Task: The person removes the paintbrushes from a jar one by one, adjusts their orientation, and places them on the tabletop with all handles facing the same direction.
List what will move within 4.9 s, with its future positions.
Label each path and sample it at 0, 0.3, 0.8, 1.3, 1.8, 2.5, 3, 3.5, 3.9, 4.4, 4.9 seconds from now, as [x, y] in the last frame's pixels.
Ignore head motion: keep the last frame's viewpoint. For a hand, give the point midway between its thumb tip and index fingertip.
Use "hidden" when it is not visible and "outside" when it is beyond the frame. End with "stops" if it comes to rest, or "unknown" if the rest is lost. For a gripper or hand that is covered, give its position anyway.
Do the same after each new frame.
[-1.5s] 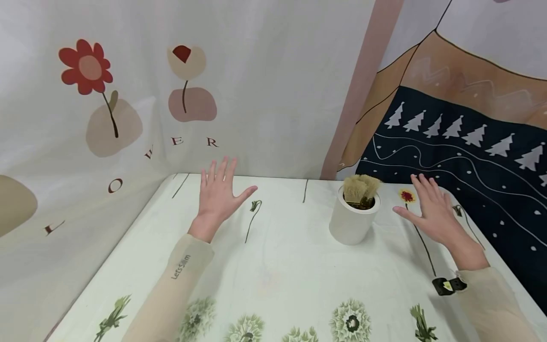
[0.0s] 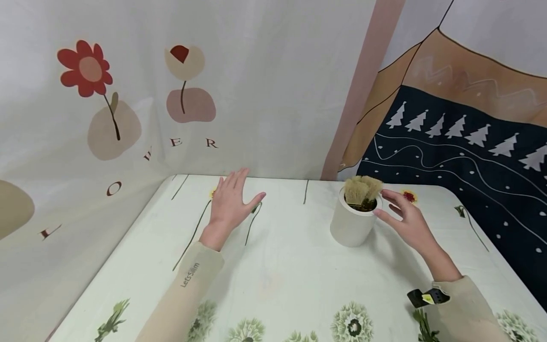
left hand: [247, 181] [251, 182] [265, 184] [281, 185] [294, 187] [313, 191] [330, 191] [340, 191] [343, 192] [349, 197] [348, 191]

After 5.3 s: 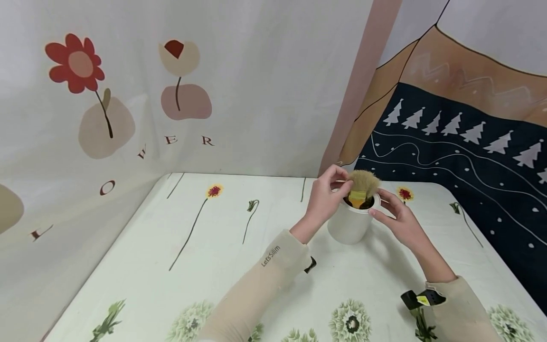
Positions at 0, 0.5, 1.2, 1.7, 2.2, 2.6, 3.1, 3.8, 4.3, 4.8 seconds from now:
wide orange-handled paintbrush: [357, 191] [352, 183] [322, 161] [305, 171] [304, 187] [308, 198] [302, 206] [296, 211] [295, 213] [301, 218]
left hand: [344, 180] [337, 170] [295, 137] [283, 143] [276, 157] [277, 169] [278, 180] [280, 192] stops

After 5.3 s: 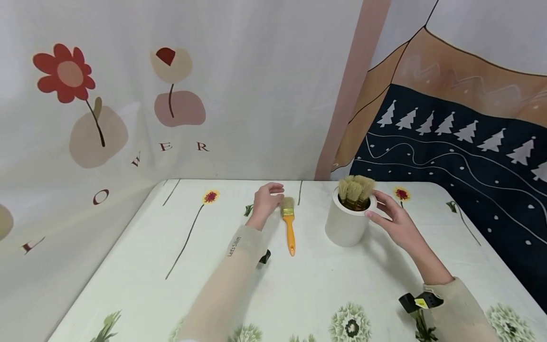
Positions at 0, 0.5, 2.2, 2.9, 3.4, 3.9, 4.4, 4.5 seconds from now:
left hand: [275, 191] [281, 187] [313, 181] [331, 185] [339, 187] stops

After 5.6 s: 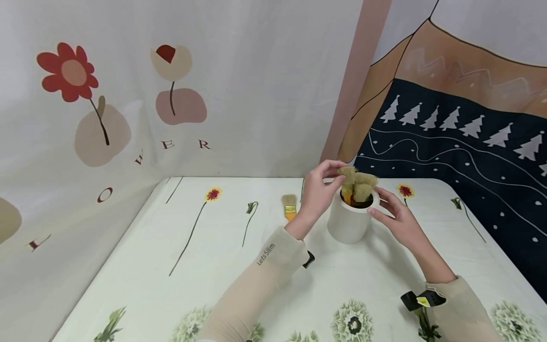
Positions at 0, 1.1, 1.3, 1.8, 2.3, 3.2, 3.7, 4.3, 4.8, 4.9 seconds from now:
narrow orange-handled paintbrush: [348, 186] [324, 165] [315, 166] [302, 175] [288, 182] [279, 199] [276, 207] [277, 216] stops
left hand: [340, 171] [305, 142] [296, 142] [284, 149] [271, 156] [262, 171] [262, 180] [265, 193] [265, 199] [265, 198]

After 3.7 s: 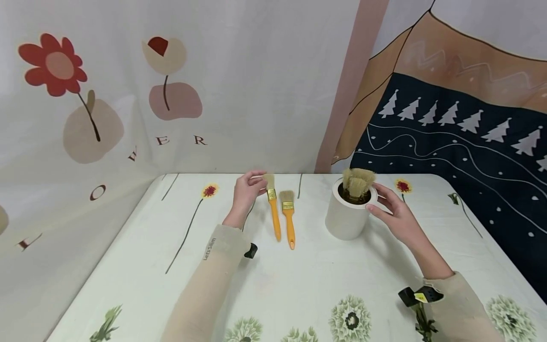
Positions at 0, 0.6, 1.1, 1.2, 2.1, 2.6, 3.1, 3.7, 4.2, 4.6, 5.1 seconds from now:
left hand: [259, 177] [262, 190] [262, 195] [262, 195] [270, 182] [282, 176] [298, 171] [323, 175] [340, 180] [349, 183] [352, 188]

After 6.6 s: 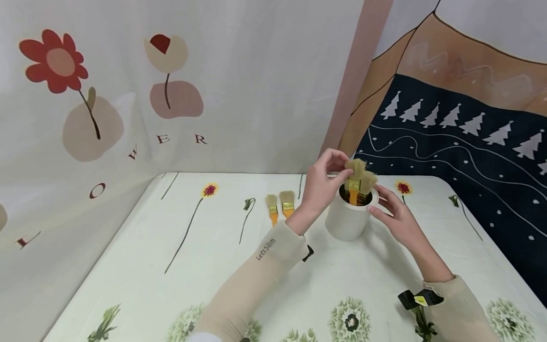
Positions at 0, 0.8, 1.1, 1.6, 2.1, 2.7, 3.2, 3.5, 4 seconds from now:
narrow orange-handled paintbrush: [355, 182] [333, 167] [314, 169] [285, 179] [268, 197] [261, 219] stops
left hand: [343, 165] [315, 140] [295, 142] [267, 151] [251, 170] [248, 193] [248, 199] [246, 186] [266, 172]

